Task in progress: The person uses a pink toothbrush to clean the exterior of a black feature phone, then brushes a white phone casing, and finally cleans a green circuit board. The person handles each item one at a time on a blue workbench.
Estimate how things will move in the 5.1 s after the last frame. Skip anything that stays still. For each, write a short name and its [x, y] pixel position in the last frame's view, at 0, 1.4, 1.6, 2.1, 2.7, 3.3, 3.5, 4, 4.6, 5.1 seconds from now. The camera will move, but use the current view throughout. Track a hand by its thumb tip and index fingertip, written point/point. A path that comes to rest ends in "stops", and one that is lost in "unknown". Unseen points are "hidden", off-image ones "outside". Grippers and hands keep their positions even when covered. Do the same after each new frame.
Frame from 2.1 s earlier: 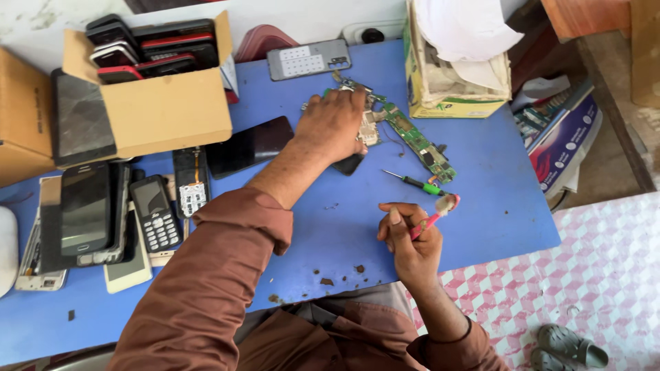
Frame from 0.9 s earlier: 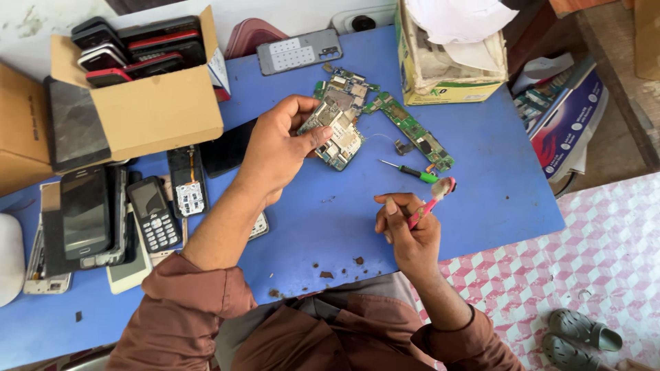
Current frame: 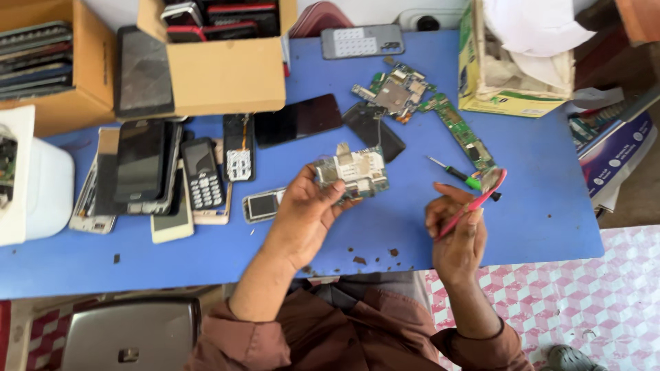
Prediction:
pink toothbrush: [469, 208] [383, 257] [390, 264] [386, 273] [378, 262] [368, 266] [357, 277] [361, 254] [350, 264] [372, 253]
circuit board with silver shields: [353, 174] [353, 236] [352, 239] [362, 251] [364, 251] [350, 249] [350, 243] [347, 242] [341, 253] [338, 254]
left hand: [341, 182]/[337, 164] [321, 225]/[348, 216] [321, 227]/[347, 220] [331, 239]/[359, 228] [338, 243]/[365, 221] [298, 219]/[369, 210] [299, 212]/[375, 209] [299, 215]/[372, 212] [283, 232]/[365, 221] [281, 228]/[362, 221]
right hand: [476, 209]/[442, 188] [394, 288]/[376, 268] [399, 291]/[386, 270] [404, 292]/[389, 283] [385, 283]/[383, 264] [390, 289]/[377, 267] [384, 294]/[368, 271] [374, 294]/[360, 266] [369, 298]/[355, 269] [377, 291]/[363, 281]

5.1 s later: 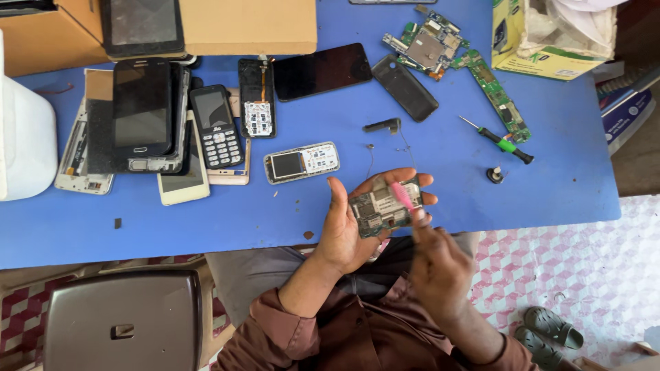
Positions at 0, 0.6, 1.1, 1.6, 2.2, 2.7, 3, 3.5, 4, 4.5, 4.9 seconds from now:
pink toothbrush: [411, 209] [388, 222] [380, 228] [398, 231] [435, 216] [405, 233] [384, 239] [408, 212] [377, 221] [375, 236] [379, 236]
circuit board with silver shields: [387, 207] [387, 206] [386, 203] [385, 193] [388, 194] [382, 193] stops
left hand: [325, 179]/[410, 173] [326, 187]/[408, 167] [325, 185]/[406, 165] [322, 182]/[394, 155] [321, 184]/[401, 163] [314, 175]/[394, 157] [314, 174]/[394, 157] [309, 178]/[394, 158] [303, 179]/[397, 156] [304, 187]/[399, 157] [304, 182]/[401, 159]
right hand: [415, 248]/[405, 237] [413, 241]/[403, 220] [414, 240]/[403, 225] [422, 248]/[414, 234] [433, 250]/[427, 247] [412, 258]/[404, 241] [402, 256]/[395, 234] [422, 248]/[410, 220] [398, 253]/[383, 225] [394, 265]/[383, 236] [401, 266]/[387, 235]

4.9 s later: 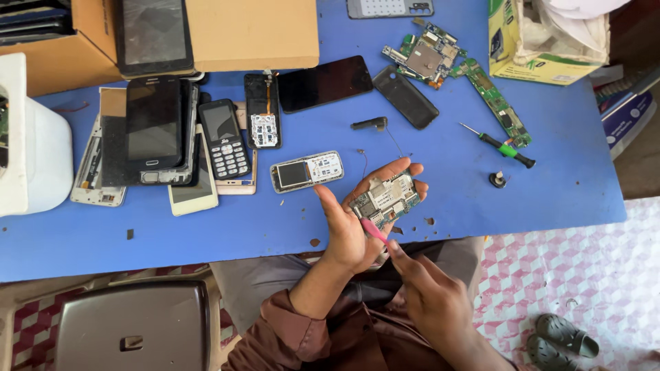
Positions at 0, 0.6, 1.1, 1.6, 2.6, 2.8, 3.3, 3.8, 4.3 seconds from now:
pink toothbrush: [385, 239] [392, 248] [389, 250] [398, 240] [400, 225] [405, 224] [424, 219] [445, 210] [461, 207]
circuit board with silver shields: [386, 200] [383, 199] [386, 202] [384, 200] [394, 209] [394, 211] [397, 214] stops
left hand: [312, 187]/[405, 163] [311, 186]/[402, 163] [317, 186]/[403, 173] [311, 191]/[401, 165] [328, 199]/[411, 170] [330, 202]/[407, 168] [337, 205]/[407, 173] [349, 214]/[411, 182] [342, 198]/[408, 177]
right hand: [407, 269]/[393, 238] [415, 275]/[400, 246] [409, 268]/[397, 244] [419, 261]/[405, 239] [429, 242]/[422, 222] [433, 245]/[423, 225] [452, 246]/[442, 220] [460, 243]/[450, 219] [471, 239]/[469, 216]

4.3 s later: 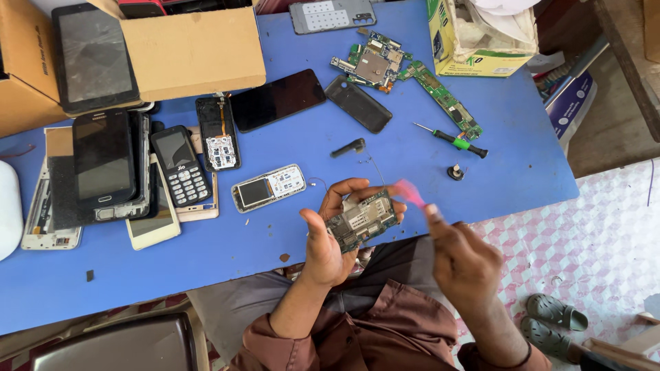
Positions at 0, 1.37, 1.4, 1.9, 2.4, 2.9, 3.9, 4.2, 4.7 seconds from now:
pink toothbrush: [422, 205] [384, 232] [395, 224] [400, 221] [385, 218] [367, 235] [378, 221] [423, 206] [371, 236]
circuit board with silver shields: [362, 220] [358, 208] [358, 207] [358, 206] [353, 200] stops
left hand: [303, 213]/[366, 184] [339, 199]/[365, 170] [338, 198]/[365, 169] [336, 198]/[366, 171] [335, 202]/[351, 162] [336, 203]/[346, 161] [333, 206]/[348, 163] [333, 206]/[348, 165] [327, 199]/[344, 158]
right hand: [436, 235]/[429, 213] [409, 252]/[394, 233] [410, 250]/[396, 230] [416, 243]/[403, 227] [400, 250]/[392, 226] [373, 261]/[371, 234] [373, 258]/[373, 243] [414, 237]/[416, 214] [380, 256]/[384, 244]

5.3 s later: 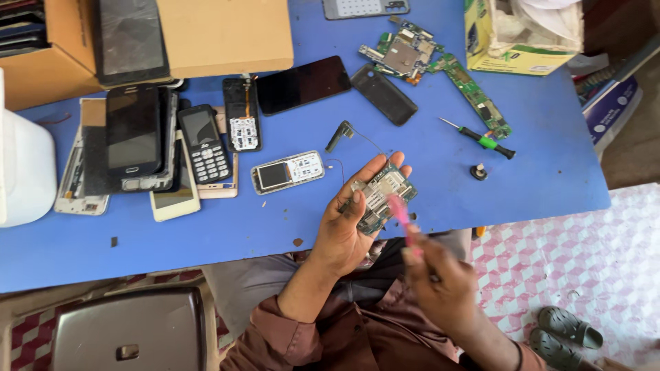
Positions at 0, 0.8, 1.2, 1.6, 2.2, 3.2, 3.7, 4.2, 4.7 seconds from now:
pink toothbrush: [407, 227] [389, 225] [422, 213] [429, 234] [474, 247] [377, 241] [409, 213] [406, 218] [443, 208]
circuit board with silver shields: [379, 198] [388, 208] [383, 209] [383, 210] [387, 213] [384, 202] [384, 207] stops
left hand: [355, 194]/[384, 158] [385, 215]/[399, 170] [374, 203]/[396, 171] [377, 198]/[397, 175] [380, 198]/[401, 180] [367, 192]/[393, 165] [379, 204]/[398, 172] stops
right hand: [419, 245]/[424, 227] [407, 242]/[408, 234] [420, 237]/[426, 217] [434, 253]/[436, 230] [473, 263]/[471, 248] [392, 256]/[392, 259] [410, 239]/[410, 218] [426, 239]/[419, 221] [445, 230]/[444, 210]

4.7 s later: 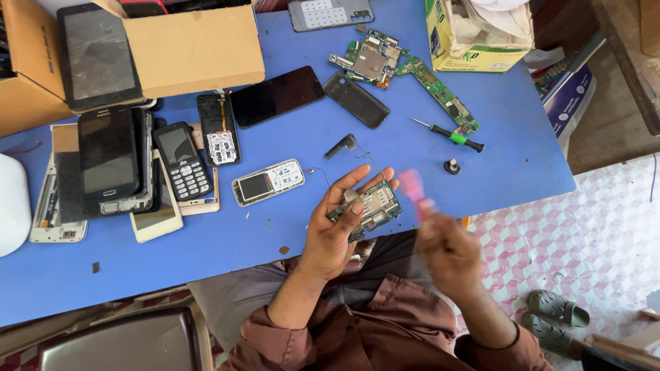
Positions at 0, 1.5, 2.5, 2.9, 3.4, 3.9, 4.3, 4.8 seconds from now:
pink toothbrush: [421, 205] [400, 212] [403, 210] [416, 218] [369, 222] [369, 222] [356, 239] [362, 238]
circuit board with silver shields: [365, 210] [360, 209] [369, 214] [361, 207] [358, 203] [356, 205] [355, 206] [356, 199]
left hand: [360, 205]/[369, 170] [357, 202]/[365, 168] [369, 206]/[376, 172] [357, 199]/[367, 164] [297, 185]/[369, 164] [288, 189]/[370, 165] [289, 192]/[371, 170] [301, 192]/[369, 158]
right hand: [425, 225]/[422, 207] [408, 239]/[409, 217] [411, 230]/[409, 210] [429, 244]/[423, 221] [376, 243]/[370, 223] [373, 246]/[369, 229] [368, 252]/[366, 233] [375, 252]/[376, 240]

